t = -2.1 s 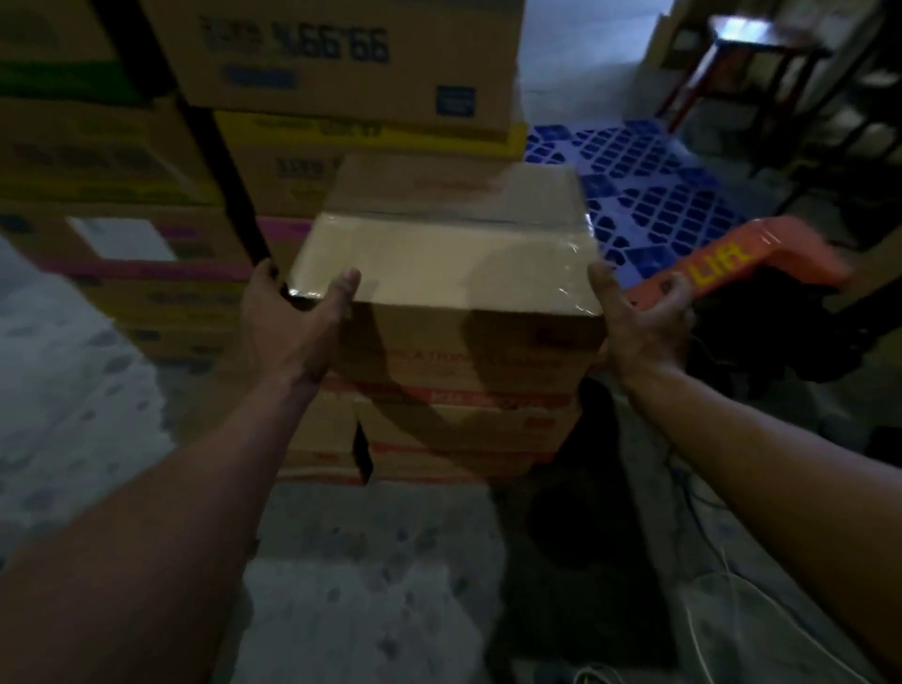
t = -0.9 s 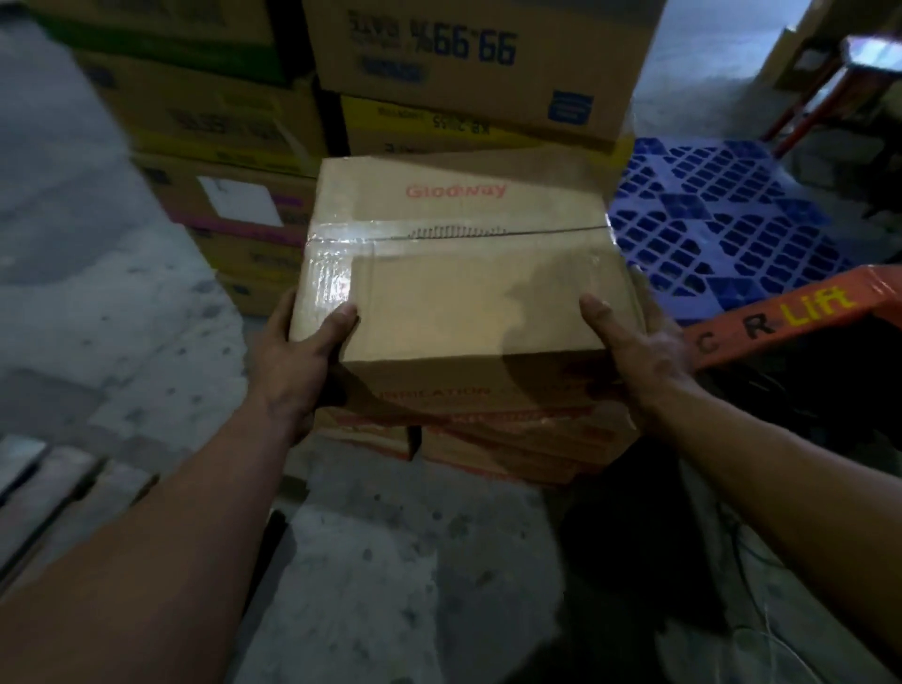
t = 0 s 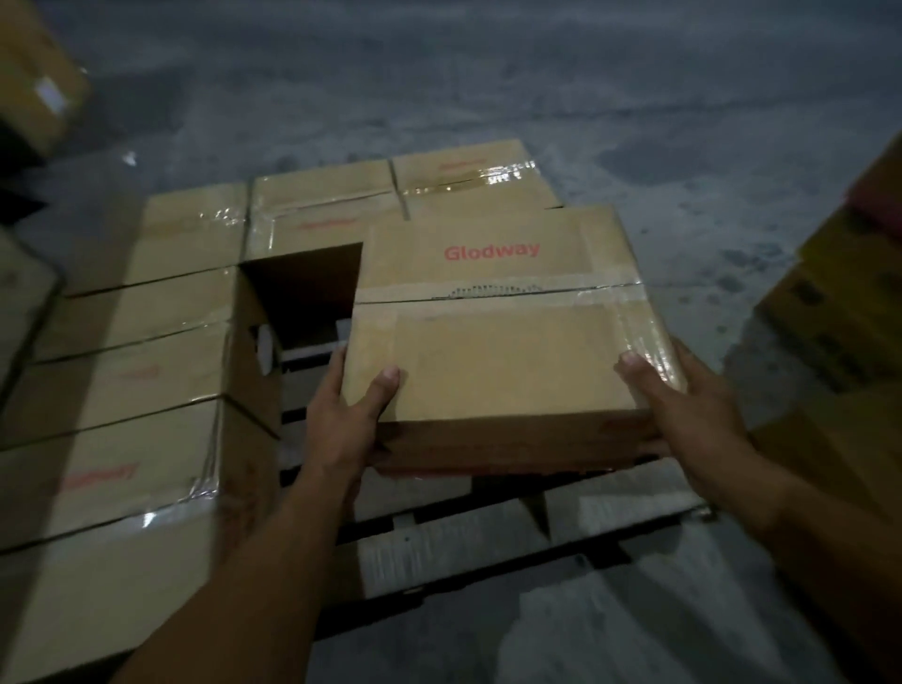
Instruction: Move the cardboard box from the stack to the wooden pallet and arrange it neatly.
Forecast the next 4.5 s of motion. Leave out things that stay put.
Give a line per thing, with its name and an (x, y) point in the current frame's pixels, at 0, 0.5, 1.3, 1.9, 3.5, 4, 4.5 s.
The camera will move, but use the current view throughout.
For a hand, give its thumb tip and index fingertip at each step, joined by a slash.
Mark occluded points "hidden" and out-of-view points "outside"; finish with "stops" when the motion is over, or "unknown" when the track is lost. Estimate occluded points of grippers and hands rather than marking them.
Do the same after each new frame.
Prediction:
cardboard box with red Glodway logo: (500, 331) (347, 316) (324, 314) (327, 318) hidden hidden hidden
left hand: (392, 369)/(361, 343) (254, 364)/(234, 341) (251, 355)/(218, 353) (259, 371)/(228, 370) (859, 447)/(829, 405) unknown
right hand: (625, 352)/(636, 333) (435, 315)/(446, 304) (396, 319)/(413, 305) (401, 335)/(427, 332) outside unknown

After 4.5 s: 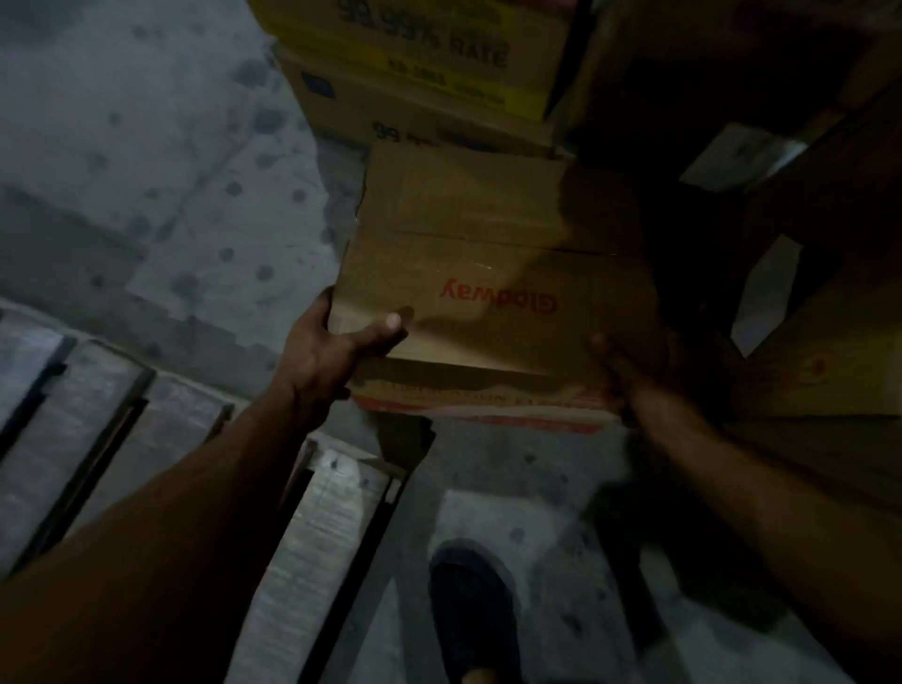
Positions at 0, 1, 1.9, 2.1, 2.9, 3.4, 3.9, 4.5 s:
cardboard box with red Glodway logo: (493, 282) outside outside outside outside outside stops
left hand: (402, 307)/(367, 285) outside outside outside outside outside unknown
right hand: (587, 323)/(627, 314) outside outside outside outside/(1, 407) (123, 573)/(249, 376) unknown

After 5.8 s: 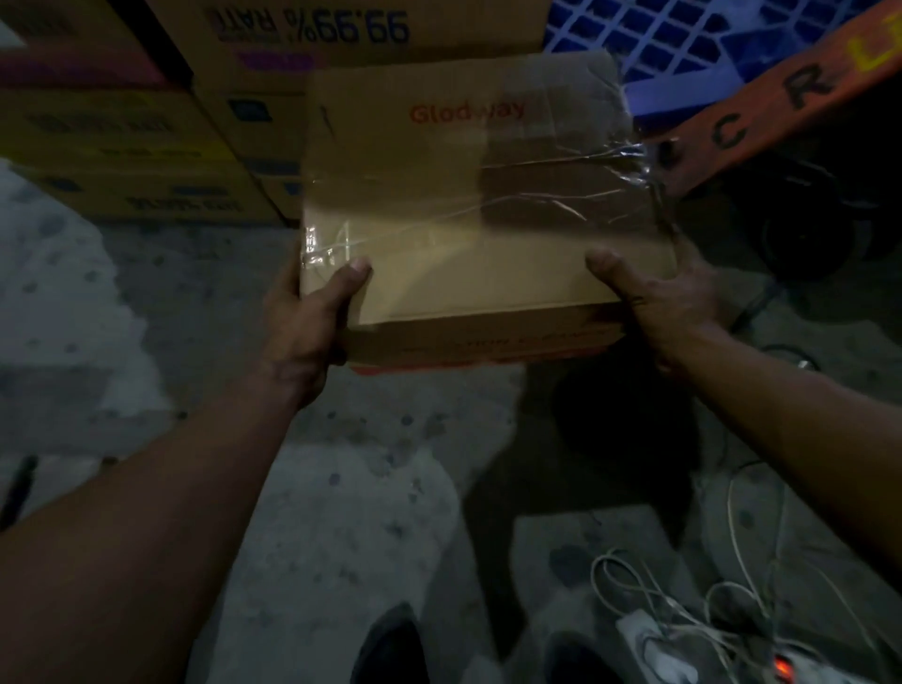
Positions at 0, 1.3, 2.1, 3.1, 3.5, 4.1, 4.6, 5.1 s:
cardboard box with red Glodway logo: (479, 205) outside outside outside stops
cardboard box with red Glodway logo: (466, 256) (466, 256) (466, 256) (466, 256) (466, 256) (466, 256) (470, 265) (326, 295)
left hand: (368, 264)/(349, 243) outside outside outside (273, 371)/(213, 336) (408, 306)/(349, 284) (420, 308)/(368, 287) (262, 428)/(194, 421)
right hand: (591, 258)/(629, 227) outside outside outside/(47, 519) (417, 302)/(460, 253) (531, 305)/(594, 287) (531, 299)/(571, 281) (419, 322)/(444, 281)

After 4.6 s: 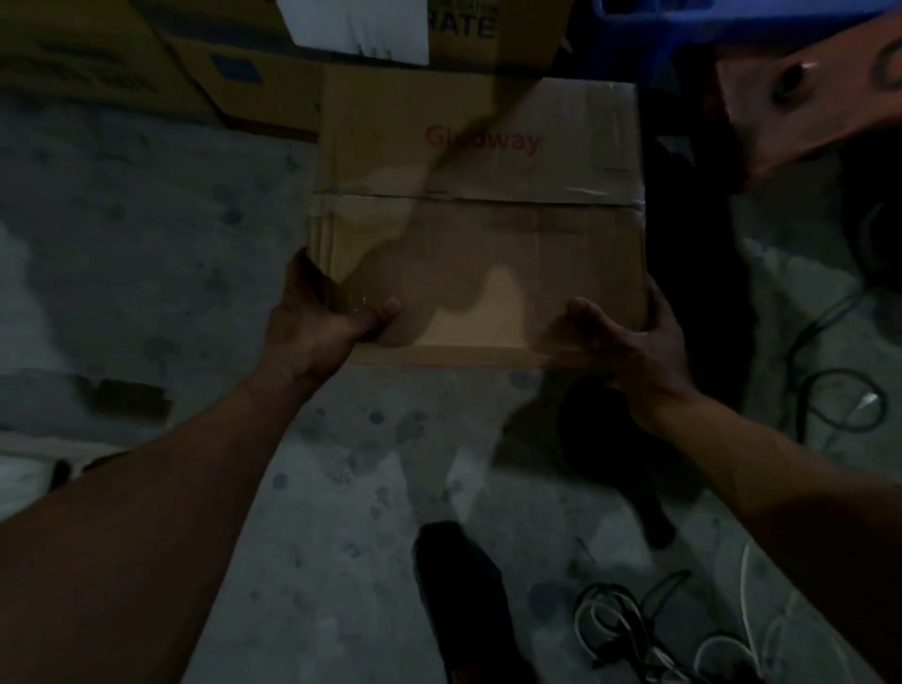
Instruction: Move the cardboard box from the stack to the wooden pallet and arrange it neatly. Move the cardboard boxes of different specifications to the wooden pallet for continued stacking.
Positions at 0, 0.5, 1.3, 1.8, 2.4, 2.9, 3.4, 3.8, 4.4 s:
cardboard box with red Glodway logo: (479, 219) (257, 258) outside outside outside outside outside stops
left hand: (400, 299)/(327, 247) (44, 595)/outside unknown
right hand: (569, 304)/(625, 273) (383, 396)/(441, 305) outside outside outside outside unknown

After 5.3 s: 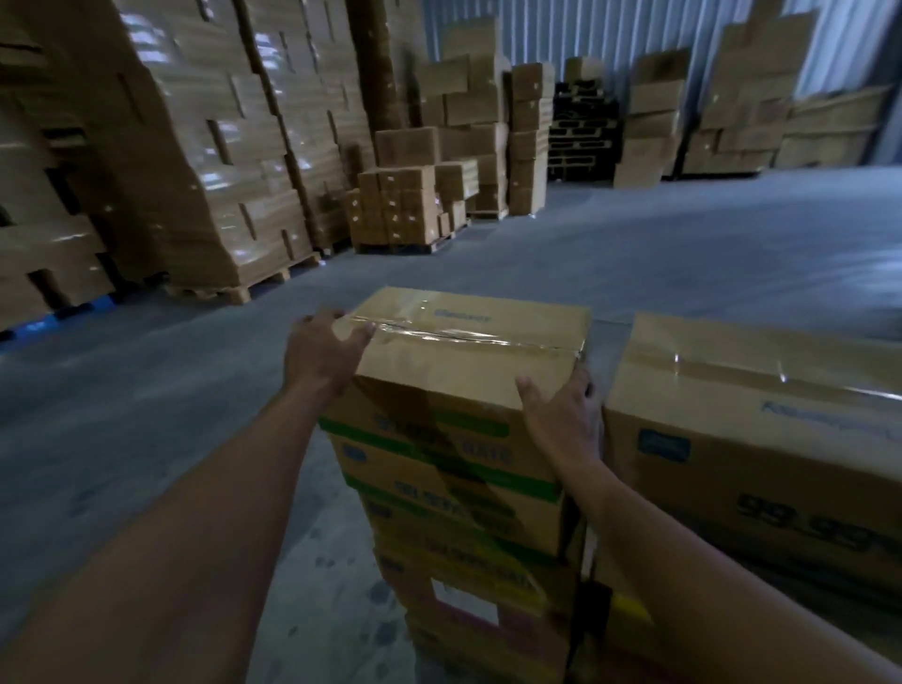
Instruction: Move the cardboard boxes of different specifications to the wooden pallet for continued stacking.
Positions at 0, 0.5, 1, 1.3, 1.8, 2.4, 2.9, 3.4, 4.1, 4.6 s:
green-striped cardboard box with blue logo: (458, 374) (457, 373) (444, 326) (400, 298) (204, 417) hidden hidden hidden hidden outside
left hand: (369, 318)/(343, 312) (344, 354)/(310, 348) (324, 322)/(292, 322) (267, 324)/(228, 322) outside unknown
right hand: (523, 373)/(579, 356) (517, 374)/(573, 370) (507, 315)/(559, 307) (503, 276)/(540, 258) (393, 377)/(409, 308) outside unknown

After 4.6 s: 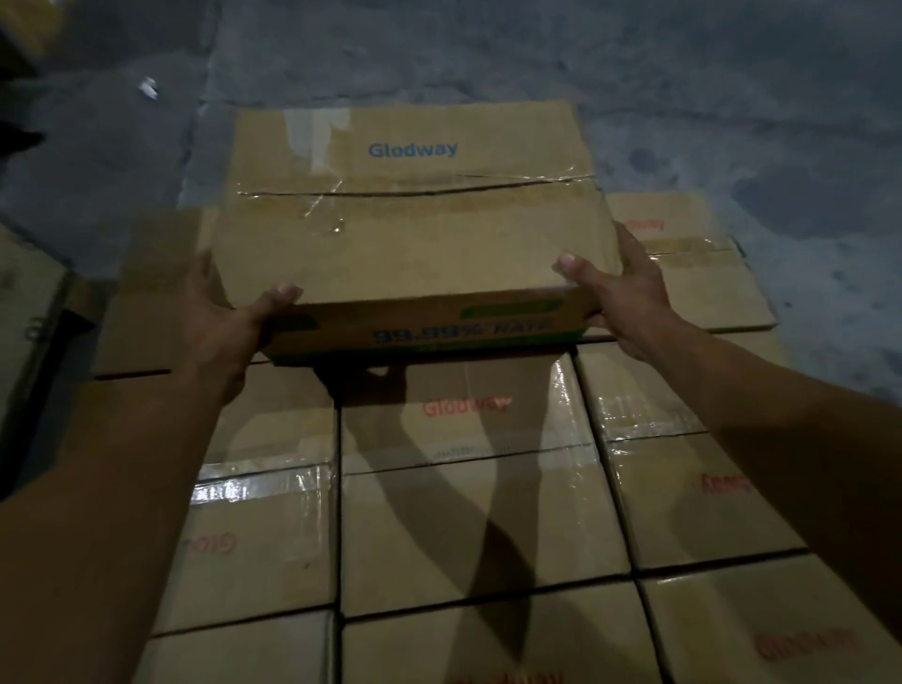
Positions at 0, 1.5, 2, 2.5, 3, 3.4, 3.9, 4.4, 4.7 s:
left hand: (295, 287)/(235, 245) outside/(776, 67) unknown
right hand: (559, 257)/(587, 224) outside unknown

